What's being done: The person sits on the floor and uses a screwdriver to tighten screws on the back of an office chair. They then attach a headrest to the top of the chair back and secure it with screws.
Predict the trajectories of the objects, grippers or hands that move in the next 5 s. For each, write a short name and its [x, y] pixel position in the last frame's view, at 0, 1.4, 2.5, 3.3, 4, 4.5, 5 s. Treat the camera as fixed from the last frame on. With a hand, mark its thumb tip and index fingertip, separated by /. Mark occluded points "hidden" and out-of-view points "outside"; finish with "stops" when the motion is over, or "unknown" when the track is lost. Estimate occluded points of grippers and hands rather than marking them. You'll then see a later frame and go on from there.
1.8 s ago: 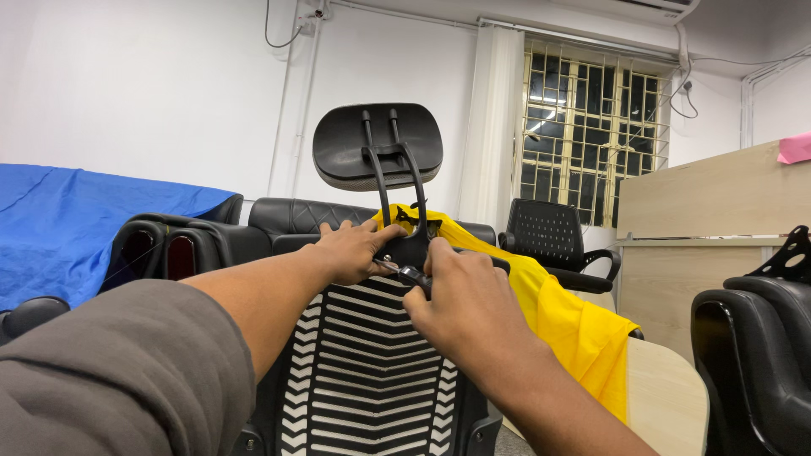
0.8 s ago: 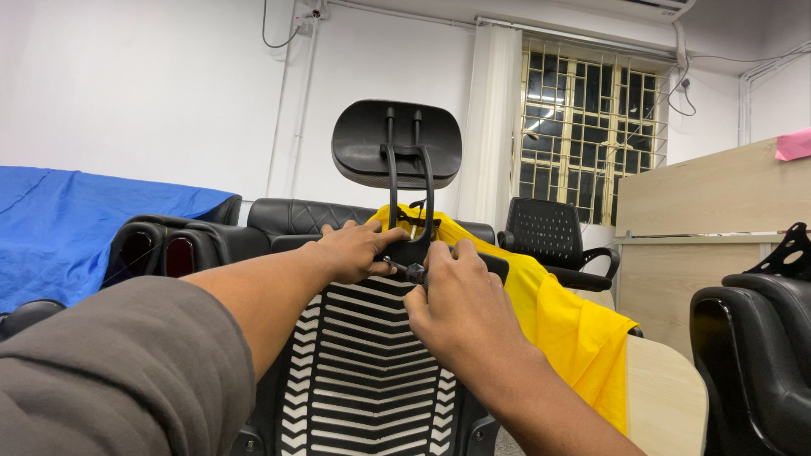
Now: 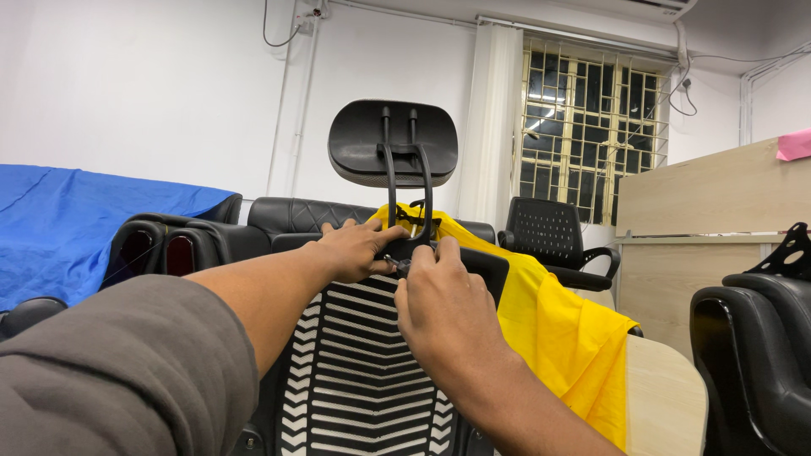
black-handled screwdriver: [403, 267] [392, 262] hidden [391, 265] [400, 279] [397, 275] [415, 280]
right hand: [400, 283]/[423, 276] [408, 290]/[408, 274] [408, 310]/[397, 283] [398, 320]/[404, 288] [409, 323]/[412, 307] [392, 317]/[406, 310] [411, 330]/[417, 323]

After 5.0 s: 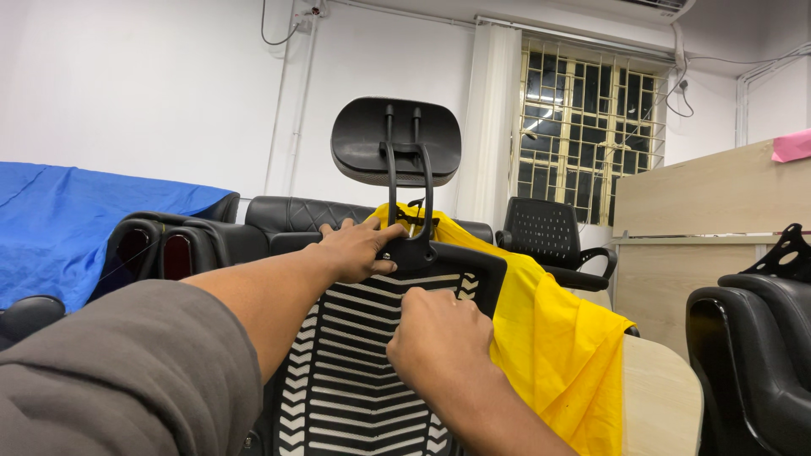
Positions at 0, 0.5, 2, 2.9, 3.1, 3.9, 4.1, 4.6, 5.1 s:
black chair headrest with bracket: [399, 161] [398, 163] [387, 174] [322, 192] [400, 229] [402, 231] [405, 233] [413, 235] [413, 239]
black-handled screwdriver: [414, 279] [433, 284] [450, 287] [450, 294] [454, 292] [456, 287] [448, 286] [461, 247] [457, 247]
left hand: [396, 272]/[406, 235] [395, 273]/[405, 236] [409, 276]/[397, 216] [393, 266]/[376, 226] [404, 251]/[386, 216] [383, 240]/[390, 224] [388, 245]/[393, 224] [396, 209]/[393, 229] [395, 225]/[380, 249]
right hand: [410, 329]/[417, 322] [437, 304]/[441, 289] [453, 311]/[469, 281] [456, 308]/[467, 304] [458, 305]/[467, 304] [462, 299]/[470, 301] [460, 295]/[457, 307] [461, 259]/[465, 292] [450, 256]/[450, 285]

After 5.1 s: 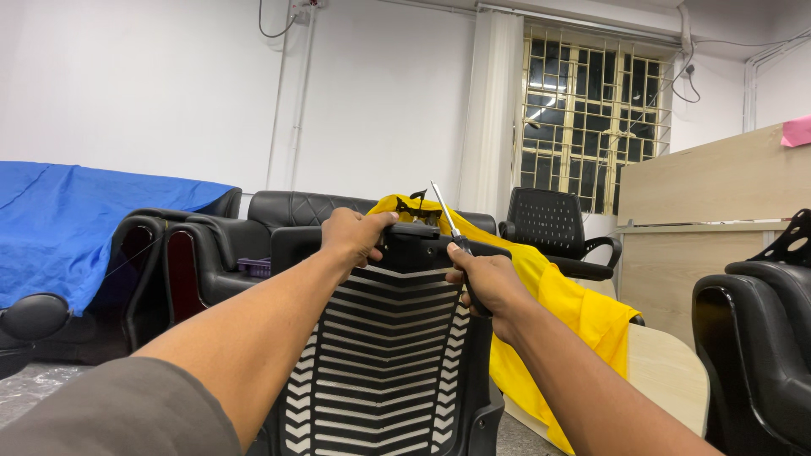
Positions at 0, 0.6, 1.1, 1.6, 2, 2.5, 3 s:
black chair headrest with bracket: [413, 231] [409, 235] [405, 237] [432, 205] [417, 182] [421, 182] [429, 142]
black-handled screwdriver: [457, 238] [456, 220] [451, 224] [455, 238] [458, 227] [465, 221] [459, 217]
left hand: [394, 217]/[380, 242] [387, 225]/[382, 237] [391, 241]/[388, 252] [394, 257]/[392, 245] [395, 270]/[387, 247] [401, 259]/[392, 238] [395, 255]/[384, 235]
right hand: [451, 247]/[450, 277] [439, 230]/[442, 241] [419, 258]/[429, 256] [422, 279]/[440, 277] [430, 271]/[446, 266] [439, 258]/[453, 254] [432, 260]/[448, 251]

